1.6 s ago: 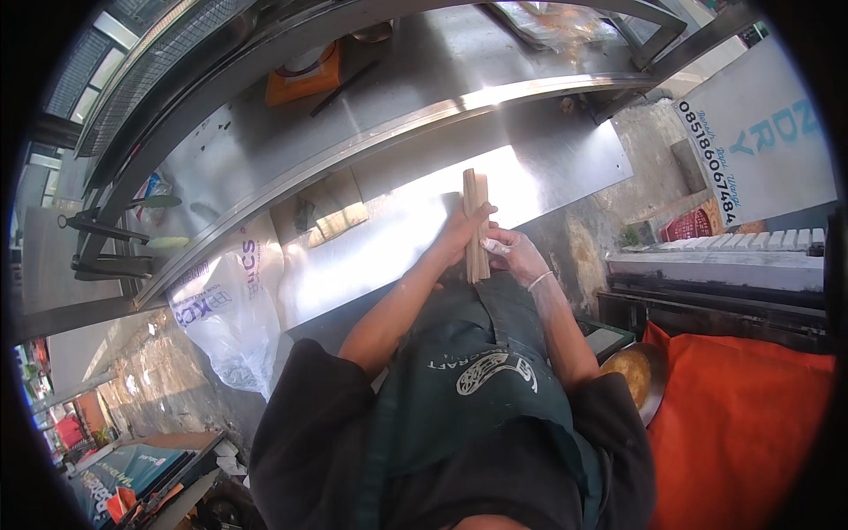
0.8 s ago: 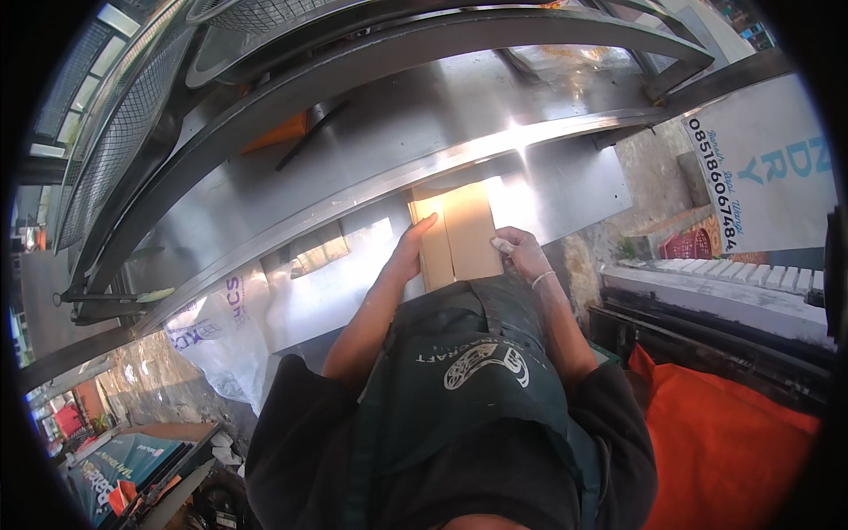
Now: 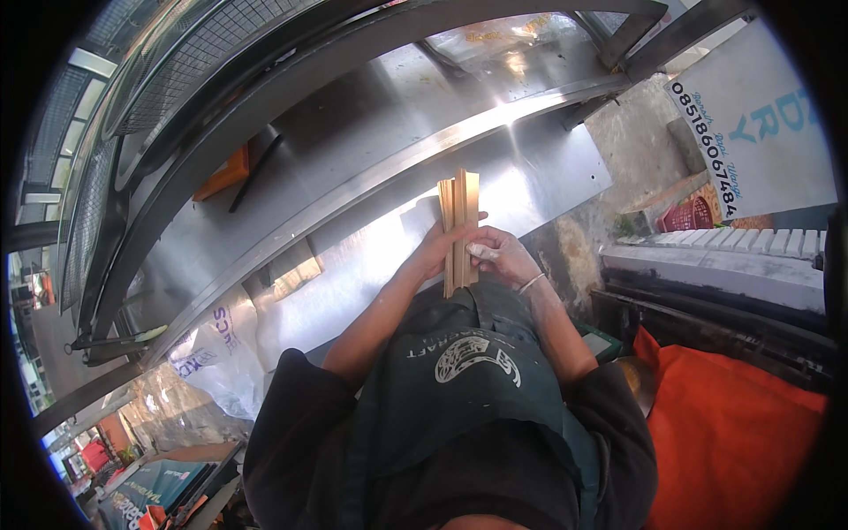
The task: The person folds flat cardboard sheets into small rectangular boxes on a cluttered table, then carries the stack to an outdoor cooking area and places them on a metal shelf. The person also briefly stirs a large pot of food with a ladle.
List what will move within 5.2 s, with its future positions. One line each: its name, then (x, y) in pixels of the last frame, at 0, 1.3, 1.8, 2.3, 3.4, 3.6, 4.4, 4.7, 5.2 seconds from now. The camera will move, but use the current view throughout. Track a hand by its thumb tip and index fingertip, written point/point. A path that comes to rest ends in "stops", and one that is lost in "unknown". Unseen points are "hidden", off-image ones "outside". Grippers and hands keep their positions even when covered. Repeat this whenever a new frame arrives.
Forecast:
stack of brown cardboard sheets: (458, 232) (421, 243) (424, 235) (438, 246) (440, 247) (439, 247) (443, 249) stops
wide brown cardboard sheet: hidden (476, 233) (428, 142) stops
left hand: (468, 222)/(477, 212) (417, 224)/(433, 222) (414, 226)/(437, 214) (418, 220)/(451, 208) (423, 224)/(457, 212) (422, 223)/(456, 213) (438, 225)/(465, 217) (409, 230)/(439, 221) (429, 229)/(457, 214)
right hand: (469, 246)/(467, 241) (542, 231)/(534, 223) (496, 123)/(498, 117) (458, 252)/(462, 252) (460, 244)/(460, 246) (460, 245)/(460, 248) (447, 245)/(450, 244) (478, 236)/(477, 234) (456, 256)/(451, 249)

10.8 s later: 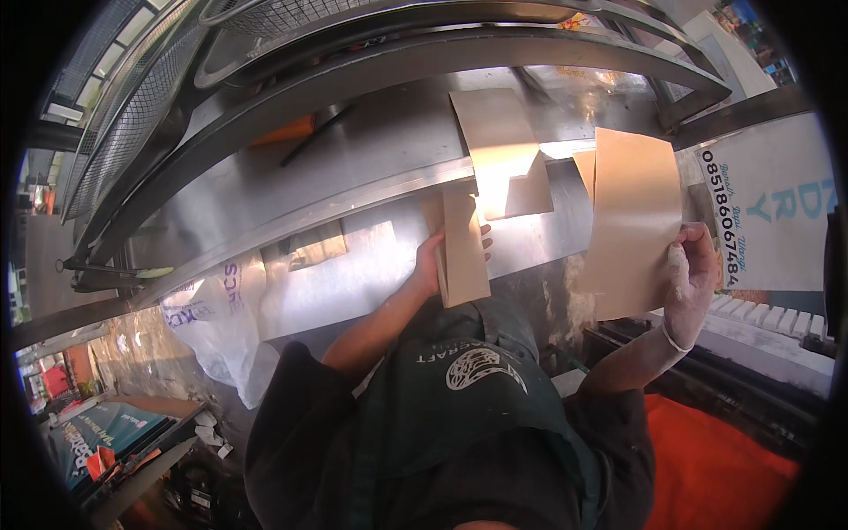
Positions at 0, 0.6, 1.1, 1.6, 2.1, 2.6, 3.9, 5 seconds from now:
stack of brown cardboard sheets: (462, 246) (451, 240) (462, 243) (464, 246) (465, 239) (462, 245) (485, 263) (488, 261)
wide brown cardboard sheet: (633, 223) (508, 133) (475, 117) stops
brown cardboard sheet: hidden hidden hidden (525, 237) (556, 109) (496, 155) stops
left hand: (443, 222)/(477, 221) (427, 220)/(462, 211) (449, 226)/(478, 220) (459, 224)/(476, 222) (466, 228)/(483, 228) (456, 224)/(480, 226) (490, 234)/(510, 237) (496, 243)/(516, 246)
right hand: (660, 238)/(661, 238) (545, 143)/(547, 142) (487, 270)/(492, 263) (543, 247)/(538, 244) (567, 175)/(564, 155) (527, 297)/(518, 273) (495, 265)/(497, 253) (504, 267)/(501, 261)

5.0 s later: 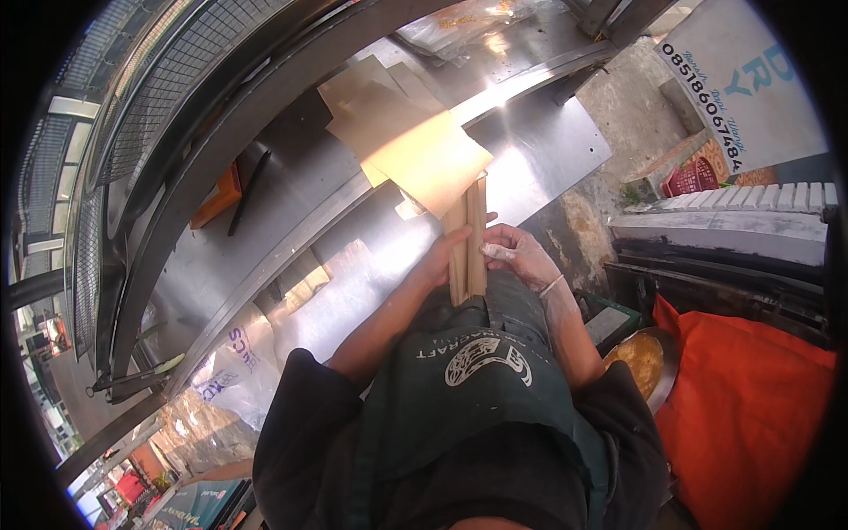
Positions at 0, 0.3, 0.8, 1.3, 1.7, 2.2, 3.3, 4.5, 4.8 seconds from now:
stack of brown cardboard sheets: (466, 245) (463, 244) (468, 242) (464, 240) (462, 241) (456, 247) (479, 229) (455, 241) (454, 237)
brown cardboard sheet: hidden hidden hidden hidden (604, 174) (395, 113) (414, 134) stops
brown cardboard sheet: hidden hidden hidden hidden hidden hidden hidden (542, 208) (548, 127)
left hand: (467, 225)/(492, 219) (438, 211)/(498, 215) (466, 229)/(490, 212) (465, 219)/(471, 201) (465, 224)/(472, 205) (444, 219)/(455, 213) (487, 216)/(473, 187) (436, 207)/(457, 205) (444, 211)/(459, 207)
right hand: (483, 247)/(480, 240) (478, 245)/(476, 241) (485, 242)/(484, 238) (477, 240)/(484, 230) (619, 184)/(619, 180) (383, 161)/(390, 136) (481, 231)/(503, 199) (557, 207)/(555, 197) (578, 142)/(576, 116)

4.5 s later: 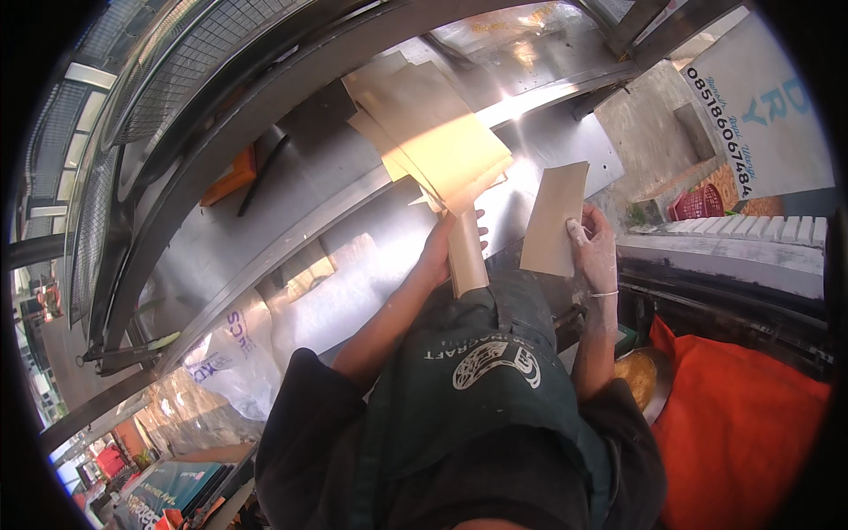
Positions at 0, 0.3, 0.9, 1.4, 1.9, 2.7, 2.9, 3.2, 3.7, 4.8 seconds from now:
brown cardboard sheet: (554, 220) (571, 141) (464, 131) stops
left hand: (451, 208)/(470, 208) (458, 213)/(472, 211) (430, 207)/(468, 206) (458, 208)/(487, 213) (462, 214)/(481, 216) (431, 211)/(477, 217) (442, 215)/(485, 221) (450, 220)/(490, 225) (454, 221)/(494, 228) (473, 216)/(494, 218)
right hand: (570, 220)/(569, 210) (602, 158)/(602, 132) (573, 145)/(582, 126) (491, 226)/(491, 212) (484, 222)/(482, 215) (504, 228)/(497, 222) (493, 235)/(491, 227) (479, 244)/(484, 231) (480, 247)/(485, 232) (480, 247)/(488, 226)

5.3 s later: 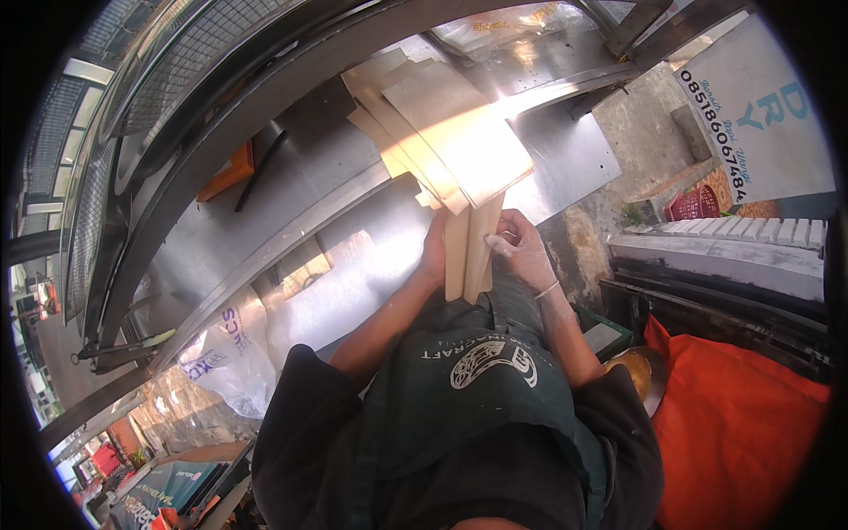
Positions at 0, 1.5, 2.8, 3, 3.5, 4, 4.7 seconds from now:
stack of brown cardboard sheets: (470, 248) (474, 248) (466, 247) (466, 247) (459, 245) stops
brown cardboard sheet: hidden hidden (502, 243) (557, 228) (597, 177) (599, 122) (474, 135)
left hand: (444, 208)/(486, 207) (455, 203)/(496, 209) (449, 207)/(483, 209) (448, 205)/(488, 208) (435, 203)/(478, 206) (427, 206)/(471, 205) (435, 214)/(469, 216)
right hand: (486, 238)/(490, 220) (494, 235)/(493, 223) (515, 234)/(514, 222) (575, 219)/(574, 208) (621, 176)/(624, 160) (597, 110)/(598, 80) (507, 234)/(502, 230)

